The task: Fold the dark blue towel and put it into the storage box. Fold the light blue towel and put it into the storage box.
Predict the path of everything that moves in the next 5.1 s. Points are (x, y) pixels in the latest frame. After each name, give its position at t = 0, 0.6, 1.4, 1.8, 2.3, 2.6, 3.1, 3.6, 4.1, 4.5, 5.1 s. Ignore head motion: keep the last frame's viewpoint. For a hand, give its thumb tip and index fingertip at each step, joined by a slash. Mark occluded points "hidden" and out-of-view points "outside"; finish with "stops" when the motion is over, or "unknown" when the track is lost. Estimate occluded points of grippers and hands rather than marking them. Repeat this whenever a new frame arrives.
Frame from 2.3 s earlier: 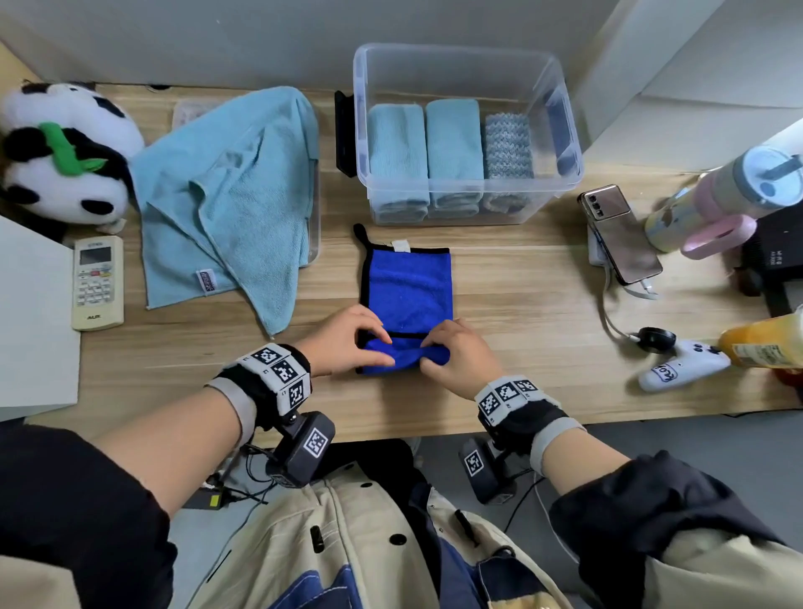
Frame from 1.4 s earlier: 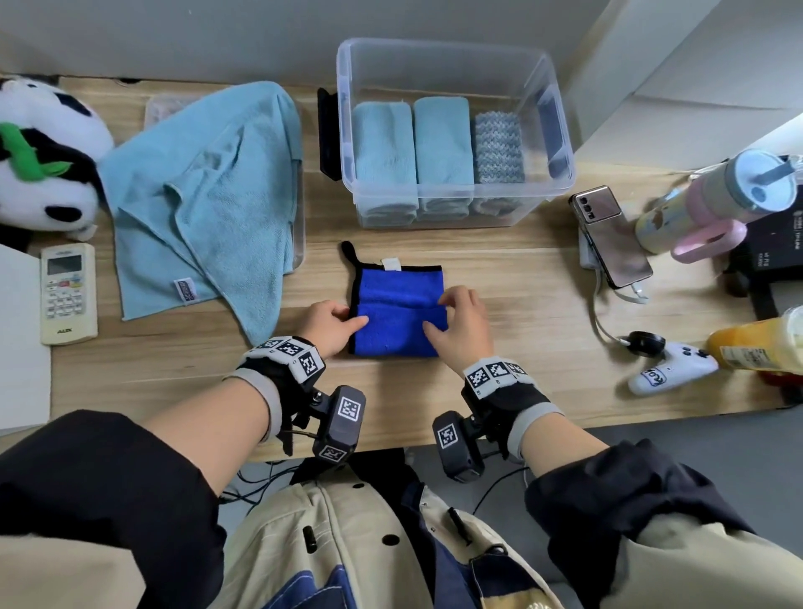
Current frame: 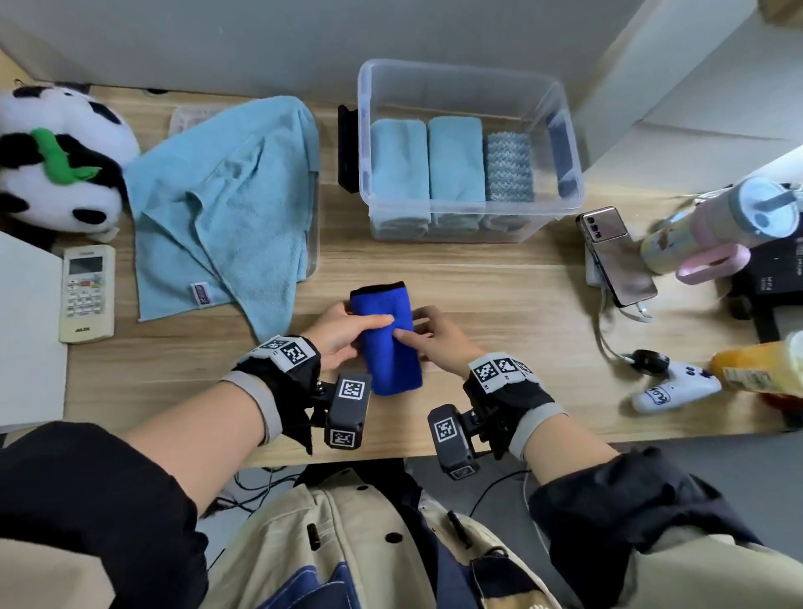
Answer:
dark blue towel with black trim: (386, 339) (454, 229) (511, 164) (507, 154) (515, 162) stops
light blue towel: (245, 220) (245, 220) (245, 220) (245, 220) (245, 220) (245, 220) (245, 220) (243, 200) (363, 204) (447, 256) (458, 195)
left hand: (393, 320)/(386, 310) (450, 190)/(436, 169) (370, 149)/(357, 117) (370, 150)/(356, 112) (370, 162)/(347, 132) (285, 216)/(272, 204) (249, 301)/(240, 307) (284, 229)/(279, 239) (314, 214)/(300, 230) (341, 258)/(329, 270) (283, 43)/(294, 79)
right hand: (394, 331)/(403, 320) (462, 221)/(457, 204) (532, 161)/(546, 160) (494, 173)/(501, 141) (483, 143)/(467, 130) (384, 202)/(369, 205) (319, 288)/(303, 294) (281, 255)/(285, 235) (391, 117)/(384, 131) (557, 186)/(556, 213) (672, 152)/(667, 175)

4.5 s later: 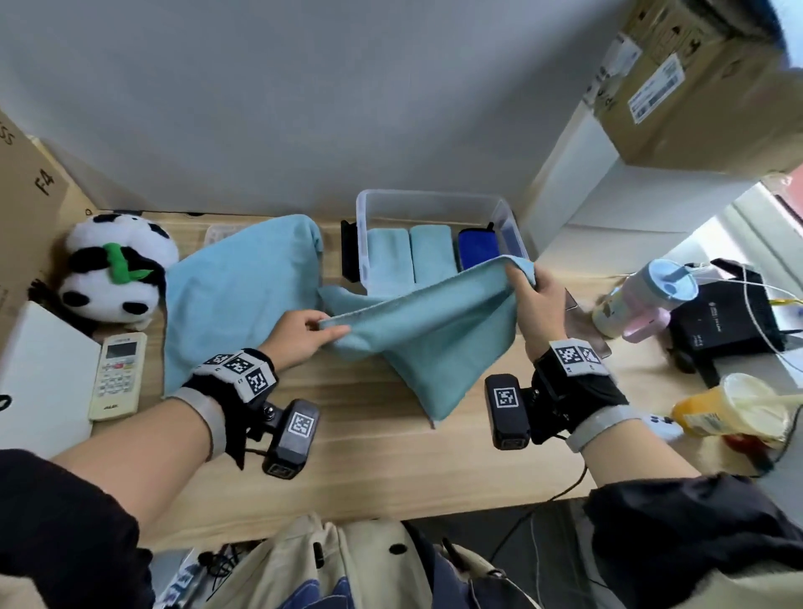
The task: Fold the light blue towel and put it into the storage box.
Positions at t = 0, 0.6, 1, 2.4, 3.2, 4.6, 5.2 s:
light blue towel: (433, 329) (438, 280) (424, 337) (412, 429) (406, 422) (415, 406) (416, 393)
left hand: (348, 328)/(337, 339) (318, 186)/(322, 205) (320, 293)/(332, 299) (338, 362)/(341, 344) (329, 340)/(341, 336) (342, 407)/(336, 397) (343, 335)/(336, 333)
right hand: (507, 267)/(510, 285) (578, 242)/(575, 255) (518, 332)/(508, 337) (499, 426)/(486, 403) (497, 425)/(487, 403) (501, 408)/(505, 400) (519, 371)/(513, 371)

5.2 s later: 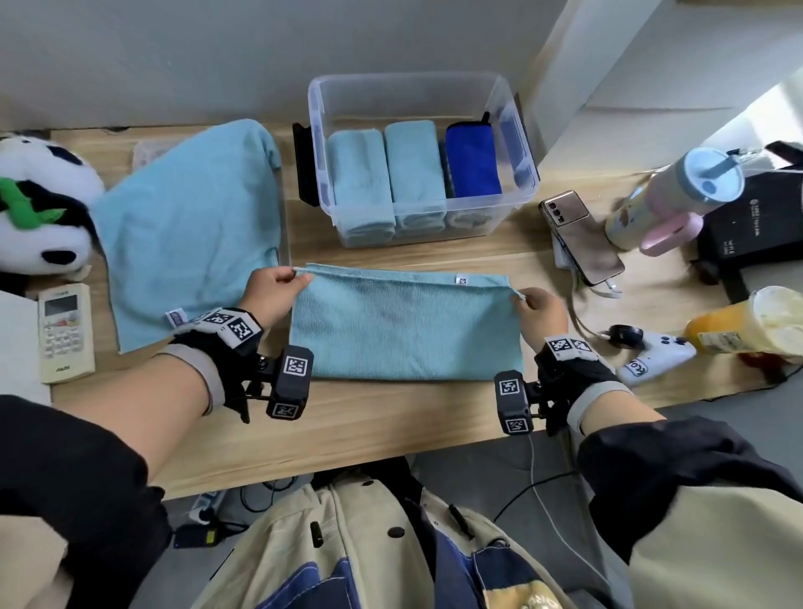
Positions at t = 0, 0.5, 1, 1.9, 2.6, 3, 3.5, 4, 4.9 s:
light blue towel: (405, 324) (405, 319) (401, 318) (429, 326) (440, 225) (444, 202) (407, 350) (406, 365) (411, 345)
left hand: (310, 272)/(303, 269) (310, 260)/(308, 267) (305, 259)/(301, 267) (444, 274)/(449, 265) (382, 119)/(364, 109) (371, 151)/(347, 133) (363, 407)/(354, 392) (355, 397)/(362, 389) (383, 293)/(375, 295)
right hand: (516, 298)/(510, 298) (511, 278)/(507, 285) (502, 281)/(514, 287) (448, 296)/(463, 290) (518, 139)/(536, 129) (535, 160)/(525, 151) (444, 399)/(447, 398) (437, 407)/(437, 404) (430, 372)/(426, 370)

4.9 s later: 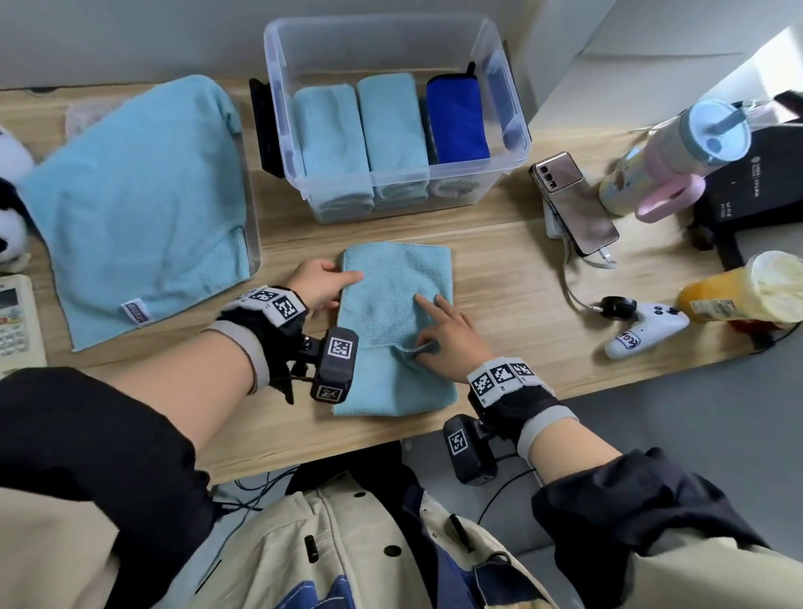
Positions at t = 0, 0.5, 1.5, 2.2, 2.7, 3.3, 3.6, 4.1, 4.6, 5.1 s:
light blue towel: (395, 326) (392, 324) (392, 317) (394, 329) (391, 306) (390, 307) (391, 297) (392, 285) (387, 288) (383, 293)
left hand: (363, 272)/(354, 275) (339, 258)/(334, 238) (348, 341)/(342, 348) (344, 370)/(339, 363) (340, 340)/(333, 339) (355, 372)/(359, 356) (366, 381)/(367, 347) (358, 329)/(346, 320) (343, 310)/(334, 309) (341, 309)/(330, 313)
right hand: (417, 354)/(412, 352) (418, 354)/(413, 354) (435, 346)/(447, 362) (430, 384)/(442, 387) (433, 347)/(441, 345) (423, 402)/(423, 368) (426, 361)/(422, 353) (433, 345)/(435, 326) (435, 314)/(434, 310) (427, 315)/(448, 304)

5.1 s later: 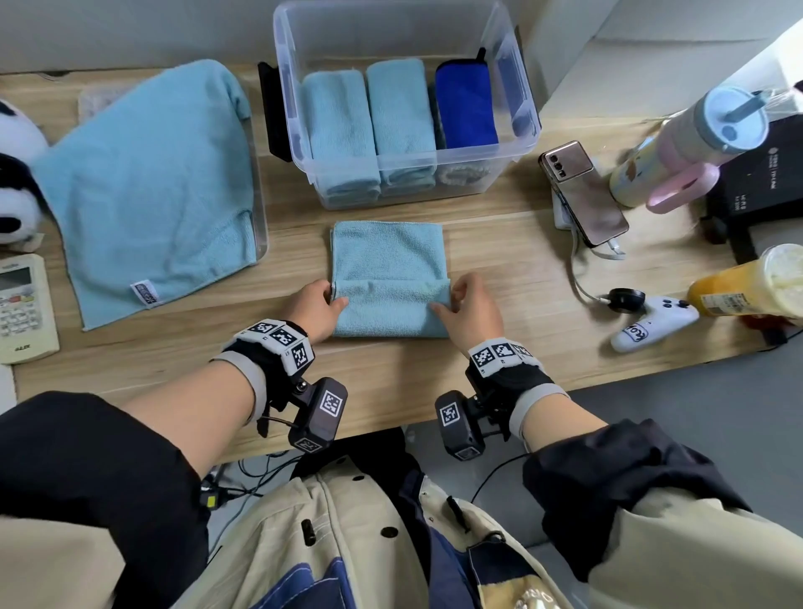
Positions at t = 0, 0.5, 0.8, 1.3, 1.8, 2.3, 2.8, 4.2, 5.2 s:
light blue towel: (389, 280) (388, 279) (391, 274) (387, 281) (381, 298) (372, 306) (378, 305) (364, 96) (321, 85)
left hand: (346, 295)/(336, 299) (345, 297)/(330, 293) (368, 324)/(368, 294) (346, 290)/(339, 276) (338, 284)/(319, 282) (361, 284)/(339, 278) (380, 268)/(376, 249) (292, 113)/(284, 99) (239, 194)/(246, 191)
right hand: (432, 304)/(454, 292) (427, 333)/(415, 300) (430, 320)/(414, 297) (423, 310)/(439, 289) (426, 300)/(439, 309) (412, 330)/(416, 298) (374, 287)/(383, 264) (380, 92)/(377, 92) (309, 155)/(293, 158)

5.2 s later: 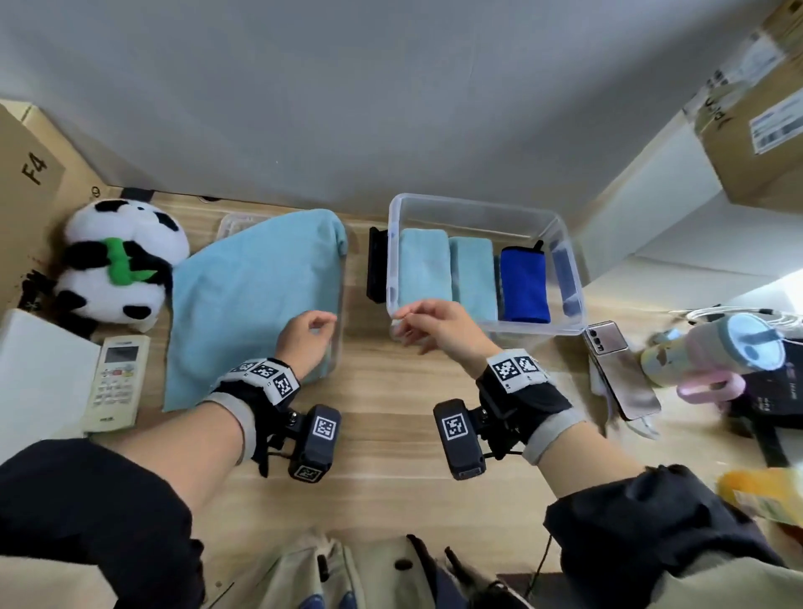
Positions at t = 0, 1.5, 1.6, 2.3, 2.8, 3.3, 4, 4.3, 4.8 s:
light blue towel: (251, 295) (303, 307) (310, 323) (431, 376) (452, 377) (450, 391) (488, 366) (488, 366) (508, 371)
left hand: (333, 322)/(338, 319) (273, 313)/(273, 320) (340, 334)/(332, 304) (462, 321)/(457, 343) (499, 332)/(525, 358) (523, 358)/(503, 363) (417, 357)/(439, 353) (382, 325)/(405, 320) (401, 368)/(422, 349)
right hand: (408, 315)/(398, 318) (328, 297)/(333, 307) (339, 275)/(346, 286) (546, 296)/(550, 304) (504, 353)/(494, 348) (507, 369)/(494, 364) (638, 327)/(624, 319) (692, 334)/(686, 327) (721, 349)/(710, 333)

